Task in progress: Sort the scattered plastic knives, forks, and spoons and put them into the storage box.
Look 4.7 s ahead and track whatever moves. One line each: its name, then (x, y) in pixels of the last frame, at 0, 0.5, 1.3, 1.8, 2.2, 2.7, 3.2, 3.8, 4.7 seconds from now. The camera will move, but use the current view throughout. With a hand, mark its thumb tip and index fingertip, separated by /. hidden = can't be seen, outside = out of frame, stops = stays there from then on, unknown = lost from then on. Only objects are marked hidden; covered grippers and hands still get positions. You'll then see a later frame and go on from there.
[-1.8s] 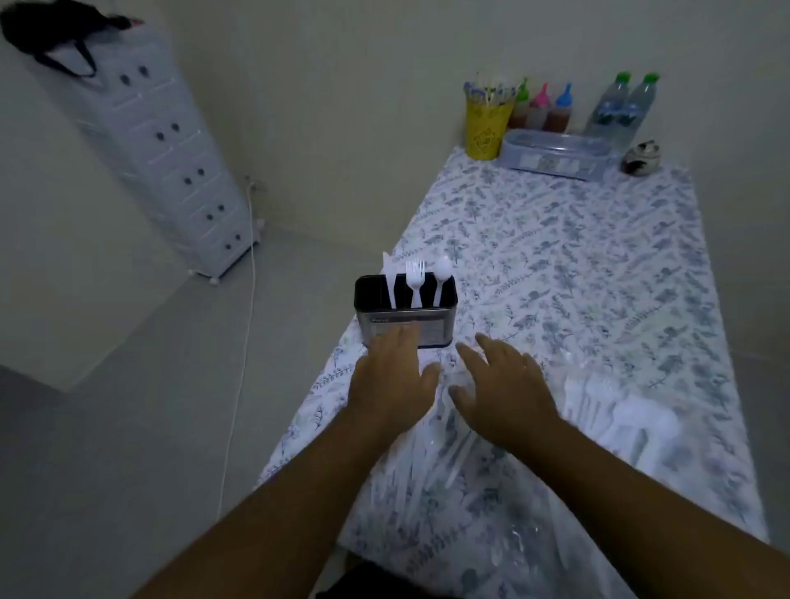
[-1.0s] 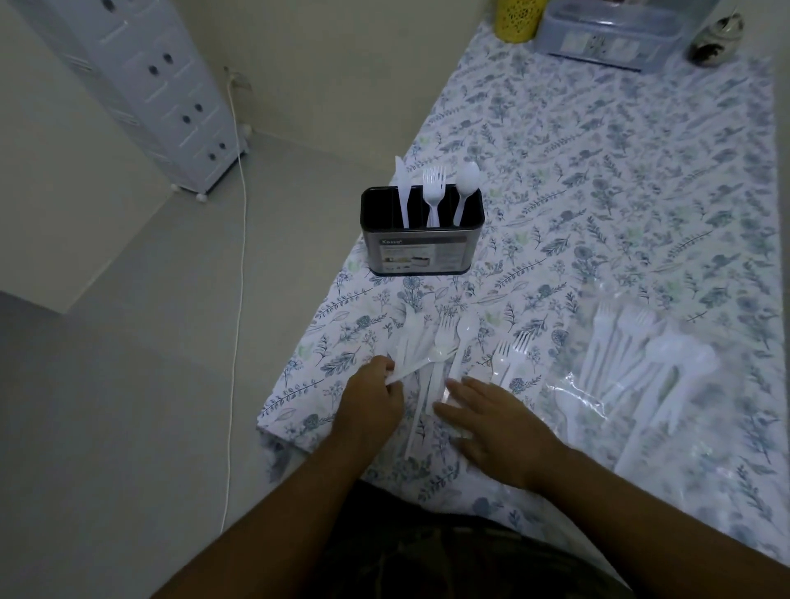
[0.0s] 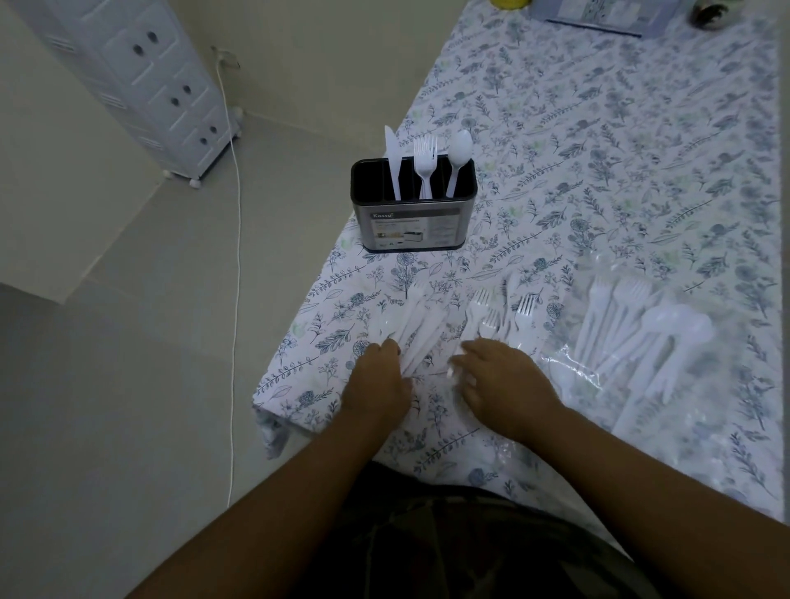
bunch of white plastic knives: (417, 340) (432, 348) (455, 386) (460, 379) (468, 372) (473, 374) (489, 381) (507, 383) (575, 409)
white plastic spoon: (374, 345) (374, 345) (374, 345) (363, 333) (355, 323) (347, 323) (349, 329) stops
left hand: (409, 372)/(399, 352) (421, 368)/(411, 361) (468, 397)/(455, 406) (396, 338)/(394, 339) (355, 347)/(345, 348) (355, 360)/(357, 368) (409, 337)/(396, 331) (397, 348)/(388, 332) (484, 404)/(482, 354)
right hand: (462, 385)/(454, 359) (471, 389)/(461, 376) (442, 360)/(446, 385) (446, 379)/(437, 374) (453, 375)/(443, 373) (460, 368)/(444, 370) (467, 367)/(462, 371) (486, 363)/(482, 369) (553, 386)/(551, 384)

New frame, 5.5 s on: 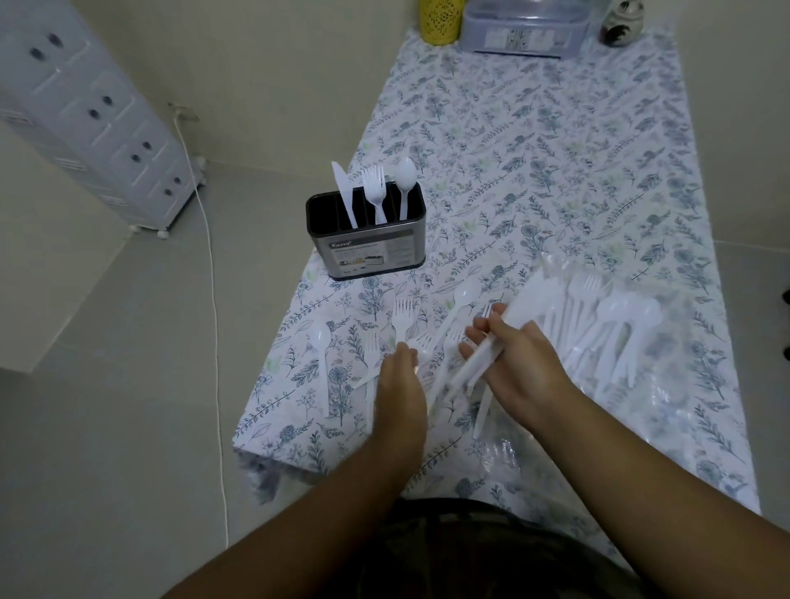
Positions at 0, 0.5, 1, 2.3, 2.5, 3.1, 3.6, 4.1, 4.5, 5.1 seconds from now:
bunch of white plastic knives: (504, 331) (470, 317) (430, 325) (342, 201) (349, 196) stops
bunch of white plastic forks: (397, 346) (397, 346) (397, 346) (397, 346) (397, 346) (397, 346) (386, 357) (453, 384) (458, 379) (469, 371)
left hand: (404, 345)/(426, 355) (432, 331)/(438, 324) (428, 336)/(438, 324) (330, 210)/(332, 199) (355, 294)/(354, 297) (367, 383)/(362, 392) (403, 384)/(392, 388) (409, 359)/(398, 355) (431, 379)/(423, 373) (396, 351)/(392, 347)
right hand: (486, 318)/(488, 309) (454, 339)/(445, 320) (434, 328)/(411, 342) (368, 201)/(369, 204) (385, 245)/(385, 246) (408, 362)/(413, 388) (404, 359)/(414, 361) (454, 366)/(439, 372) (444, 349)/(439, 369) (462, 365)/(449, 369)

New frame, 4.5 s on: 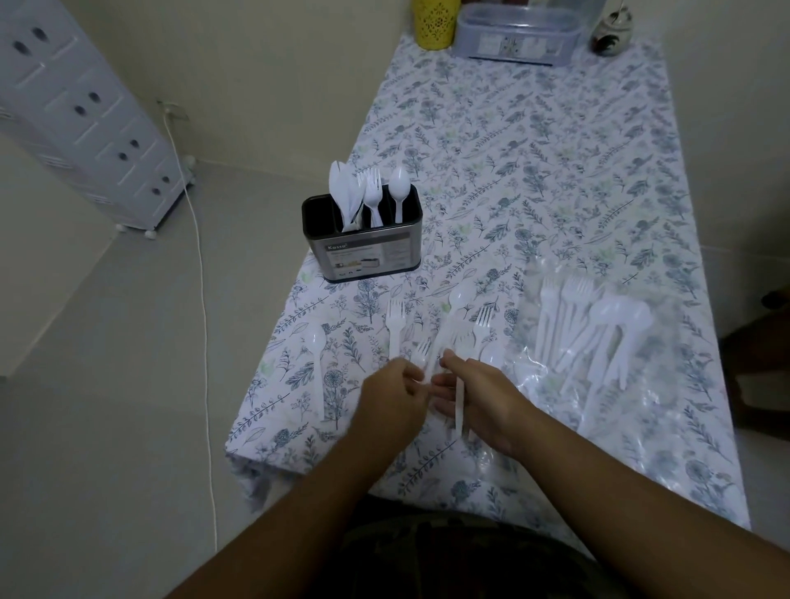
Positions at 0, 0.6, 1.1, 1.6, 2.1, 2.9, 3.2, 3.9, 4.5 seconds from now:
bunch of white plastic forks: (460, 383) (470, 377) (457, 365) (471, 375) (464, 376) (453, 377) (450, 375) (449, 373) (464, 383)
left hand: (428, 382)/(420, 376) (392, 354)/(388, 350) (452, 385)/(449, 383) (441, 378)/(438, 364) (456, 377)/(446, 360) (458, 380)/(446, 376) (448, 374)/(436, 370) (447, 376)/(446, 367) (417, 378)/(411, 370)
right hand: (441, 352)/(436, 372) (459, 368)/(446, 372) (450, 356)/(439, 374) (468, 349)/(442, 366) (465, 352)/(444, 366) (456, 375)/(444, 368) (452, 371)/(434, 375) (441, 361)/(448, 387) (454, 382)/(460, 396)

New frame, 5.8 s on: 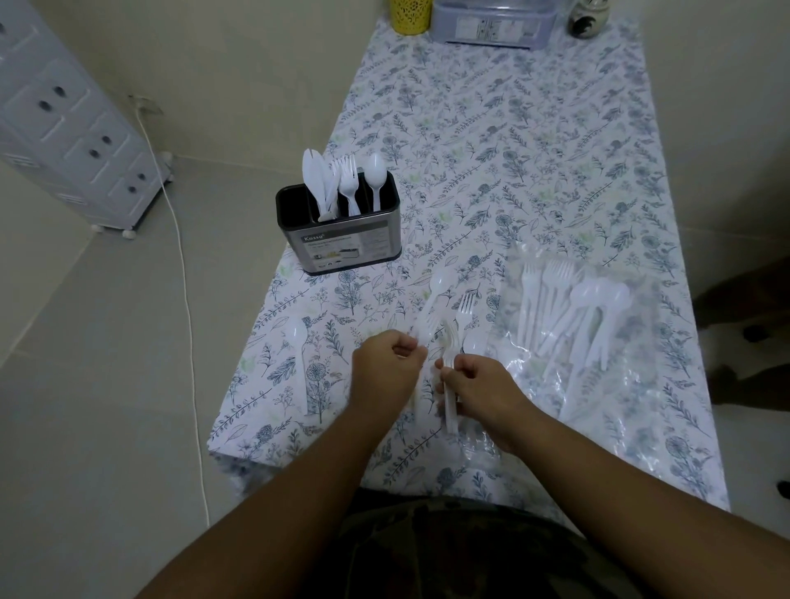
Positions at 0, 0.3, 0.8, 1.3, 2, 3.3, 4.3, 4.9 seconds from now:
bunch of white plastic forks: (449, 374) (450, 376) (472, 376) (478, 374) (489, 371) (418, 333) (352, 187) (345, 191)
white plastic fork: (463, 319) (463, 319) (463, 319) (463, 319) (486, 350) hidden hidden hidden
left hand: (421, 348)/(417, 346) (440, 341)/(443, 363) (414, 364)/(417, 358) (463, 374)/(474, 367) (468, 391)/(471, 353) (413, 348)/(419, 329) (343, 194)/(334, 198) (308, 360)/(288, 359)
right hand: (441, 369)/(452, 383) (436, 376)/(460, 388) (464, 376)/(473, 384) (471, 376)/(474, 389) (480, 373)/(500, 386) (421, 352)/(409, 344) (361, 195)/(375, 199) (383, 294)/(380, 287)

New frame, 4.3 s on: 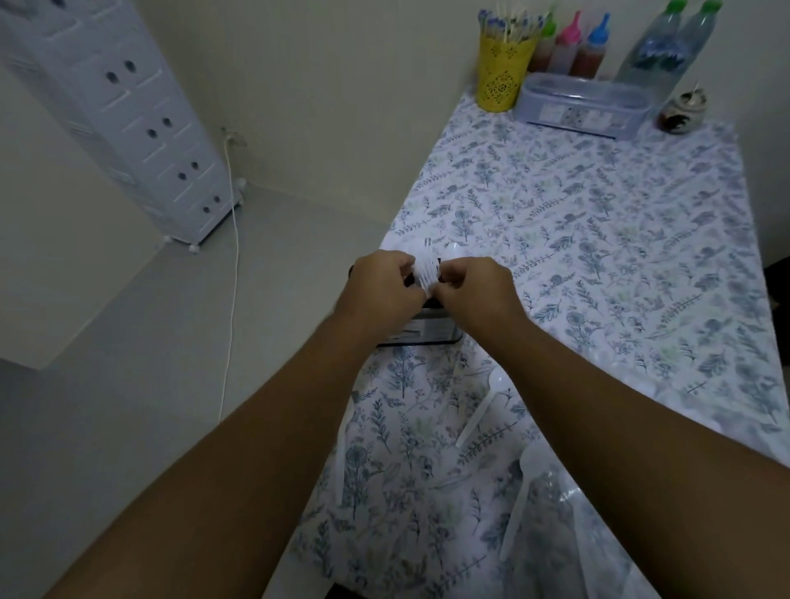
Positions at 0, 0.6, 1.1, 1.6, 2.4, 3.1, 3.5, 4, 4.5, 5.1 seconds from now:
white plastic spoon: (342, 451) (340, 425) (510, 479) (583, 512) (591, 521) (542, 503) (492, 359) (454, 263) stops
white plastic spoon: (485, 401) (485, 401) (485, 401) (506, 421) (591, 522) (544, 505) (493, 360) (455, 263) hidden hidden
white plastic spoon: (522, 492) (522, 492) (522, 492) (522, 492) (529, 489) (551, 513) (498, 364) (456, 263) hidden hidden
left hand: (421, 288)/(410, 288) (351, 444)/(331, 439) (482, 475)/(478, 477) (497, 454)/(491, 442) (525, 512)/(523, 489) (550, 497)/(546, 476) (493, 360)/(495, 345) (442, 256)/(440, 261) (565, 519)/(565, 498) (529, 507)/(551, 493)
right hand: (437, 287)/(450, 293) (444, 396)/(441, 386) (503, 454)/(493, 466) (571, 501)/(575, 493) (589, 513)/(572, 506) (549, 506)/(545, 483) (492, 371)/(496, 363) (462, 265)/(461, 267) (586, 460)/(575, 453) outside/(582, 586)

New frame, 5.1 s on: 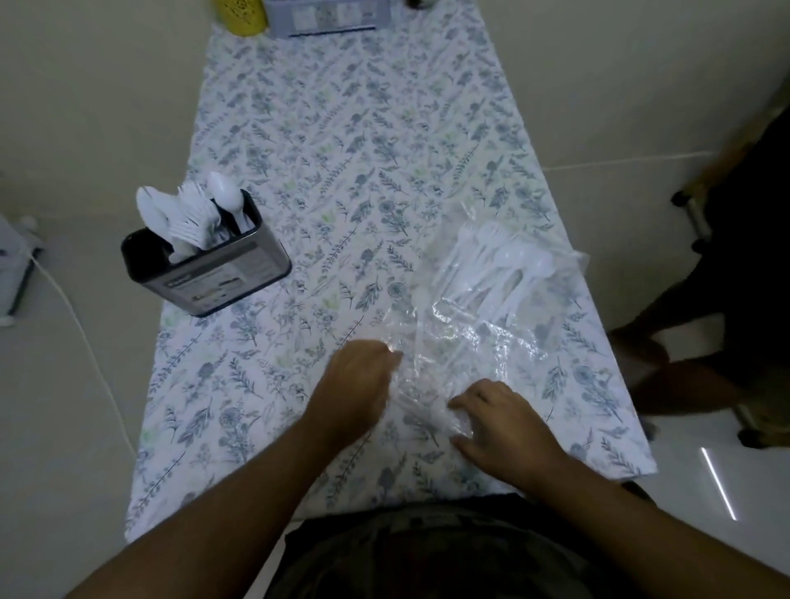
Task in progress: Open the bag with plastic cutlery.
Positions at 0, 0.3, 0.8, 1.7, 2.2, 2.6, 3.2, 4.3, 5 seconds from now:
clear plastic bag of cutlery: (481, 315) (472, 317) (475, 320) (472, 316) (453, 357) (400, 361) (418, 333) (447, 332) (462, 333)
left hand: (385, 374)/(398, 354) (394, 444)/(407, 408) (405, 458)/(414, 416) (399, 456)/(408, 417) (353, 379)/(364, 381) (286, 354)/(290, 351) (327, 372)/(318, 344) (322, 364)/(306, 341) (336, 381)/(320, 351)
right hand: (450, 443)/(451, 409) (433, 418)/(443, 419) (428, 406)/(438, 414) (485, 352)/(503, 364) (437, 337)/(424, 318) (463, 346)/(459, 309) (479, 295)/(463, 290) (427, 317)/(424, 310) (404, 330)/(393, 329)

